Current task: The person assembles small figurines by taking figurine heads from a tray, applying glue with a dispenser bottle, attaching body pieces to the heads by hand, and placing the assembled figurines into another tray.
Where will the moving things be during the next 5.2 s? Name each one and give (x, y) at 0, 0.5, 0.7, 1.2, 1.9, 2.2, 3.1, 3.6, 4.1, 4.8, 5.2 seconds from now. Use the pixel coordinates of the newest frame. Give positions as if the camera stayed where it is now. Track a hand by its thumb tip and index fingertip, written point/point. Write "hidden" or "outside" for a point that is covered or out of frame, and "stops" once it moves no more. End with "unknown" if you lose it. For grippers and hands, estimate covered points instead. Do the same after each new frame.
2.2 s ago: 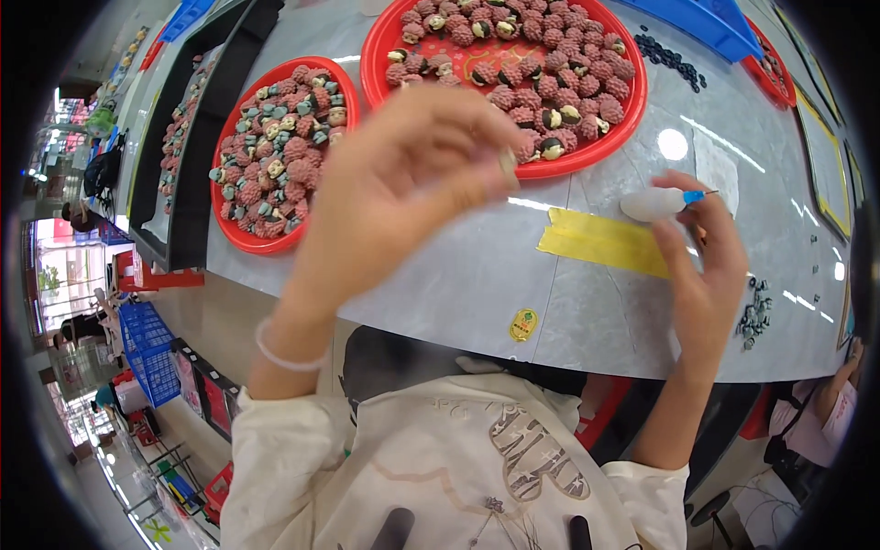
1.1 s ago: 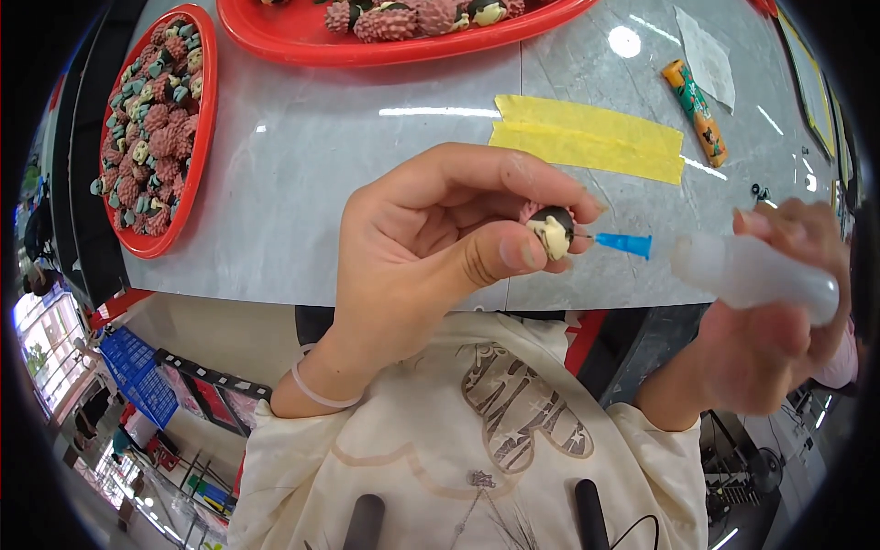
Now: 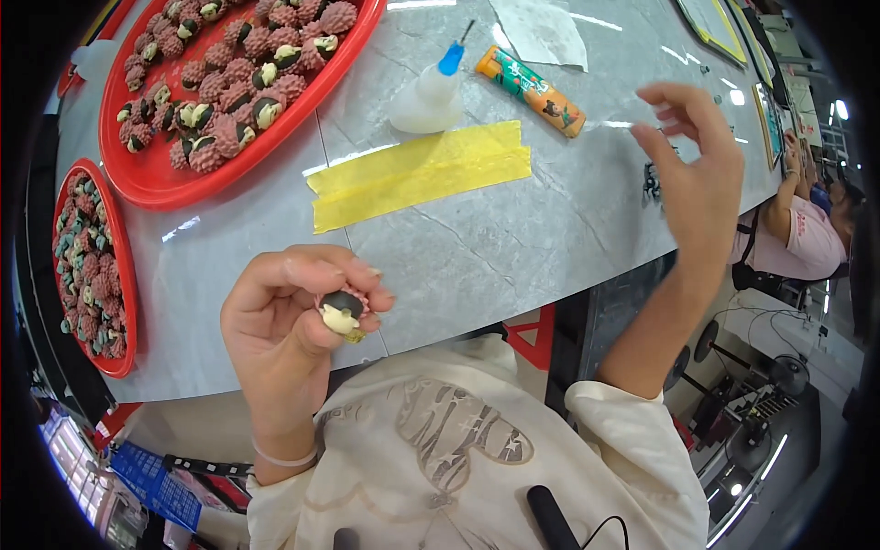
translucent glue bottle with blue needle tip: (429, 99) (429, 99) (429, 99) (429, 99) (429, 99) (429, 99) (434, 120) (534, 226) (532, 302) (421, 103) (433, 107)
figurine head with pink bumpy hat: (342, 311) (349, 311) (348, 312) (366, 314) (97, 282) hidden hidden hidden hidden hidden hidden
small blue-gray figurine body: hidden (484, 270) (419, 298) (415, 307) (97, 299) hidden hidden hidden hidden hidden hidden
figurine head with pink bumpy hat: hidden hidden hidden hidden hidden hidden (281, 284) (316, 301) (325, 301) (325, 304) (333, 305)
left hand: (318, 335)/(324, 270) (330, 327)/(335, 258) (327, 336)/(337, 255) (352, 339)/(348, 266) (118, 295)/(111, 240) (119, 218)/(123, 154) (275, 307)/(276, 237) (304, 330)/(330, 250) (315, 334)/(337, 254) (315, 338)/(328, 270) (319, 333)/(328, 268)
right hand: (650, 126)/(659, 99) (524, 315)/(502, 244) (444, 324)/(429, 269) (432, 316)/(436, 300) (467, 394)/(467, 266) (538, 264)/(536, 177) (451, 131)/(449, 79) (599, 281)/(573, 133) (597, 384)/(604, 198) (447, 126)/(468, 64) (645, 157)/(646, 141)

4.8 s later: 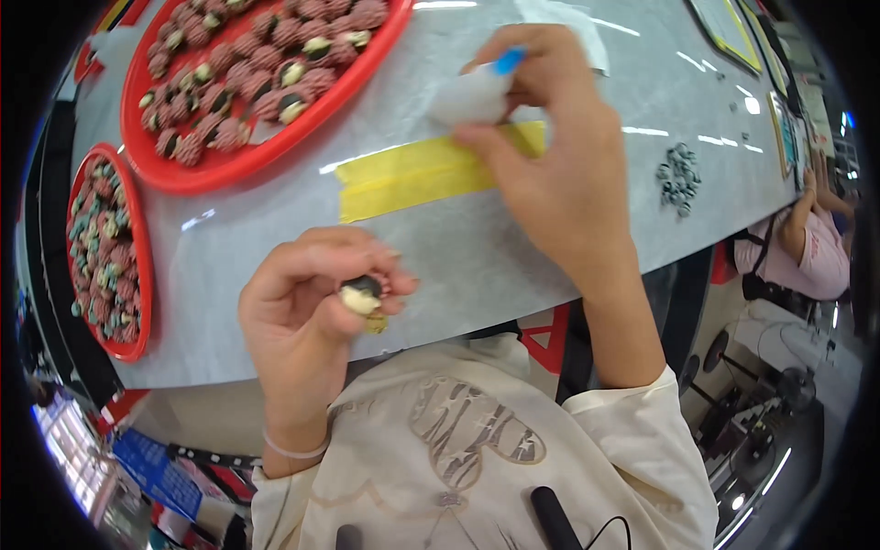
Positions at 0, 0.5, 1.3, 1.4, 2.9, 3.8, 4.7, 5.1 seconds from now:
translucent glue bottle with blue needle tip: (474, 95) (482, 100) (482, 100) (482, 100) (482, 100) (482, 100) (482, 100) (514, 103)
figurine head with pink bumpy hat: (363, 293) (371, 295) (387, 299) (388, 298) hidden hidden hidden hidden
figurine head with pink bumpy hat: hidden hidden hidden hidden hidden hidden outside (297, 295)
left hand: (352, 328)/(367, 258) (356, 323)/(365, 256) (380, 328)/(383, 247) (379, 327)/(383, 247) (102, 236)/(90, 210) (91, 237)/(78, 206) outside (286, 327)/(305, 240)
right hand: (494, 122)/(523, 61) (679, 170)/(681, 155) (632, 282)/(623, 215) (615, 282)/(609, 214) (551, 302)/(539, 203) (576, 224)/(570, 200) (629, 171)/(635, 138) (519, 138)/(519, 71)

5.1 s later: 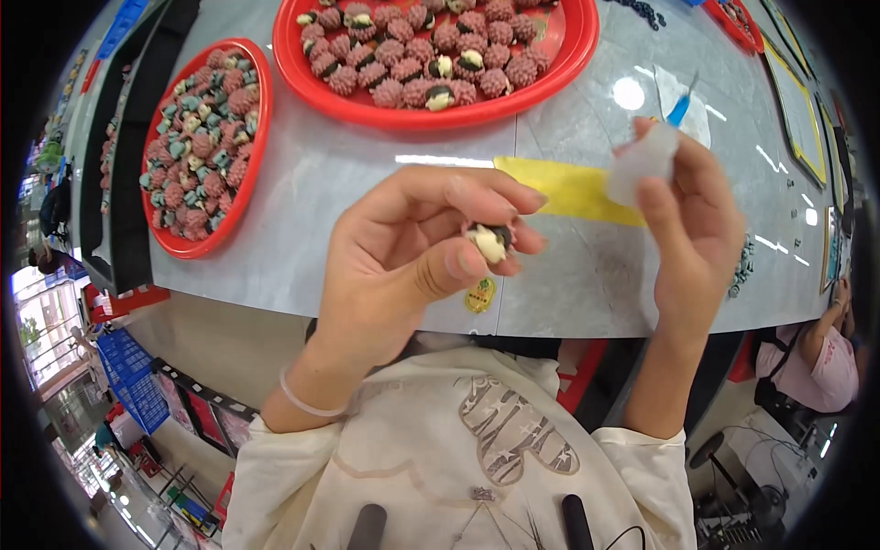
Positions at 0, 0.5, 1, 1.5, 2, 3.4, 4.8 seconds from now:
translucent glue bottle with blue needle tip: (646, 162) (688, 268) (684, 317) (671, 190) (630, 148) stops
figurine head with pink bumpy hat: (488, 241) (507, 269) (513, 269) (516, 268) (515, 279) (531, 280) hidden
left hand: (483, 260)/(496, 203) (487, 277)/(511, 235) (496, 270)/(515, 240) (497, 271)/(514, 236) (500, 280)/(504, 247) (532, 314)/(517, 255) (203, 135)/(185, 105)
right hand: (641, 188)/(649, 139) (746, 323)/(718, 223) (751, 332)/(749, 230) (690, 220)/(717, 175) (744, 234)/(750, 219) (552, 292)/(576, 282) (613, 269)/(612, 247)

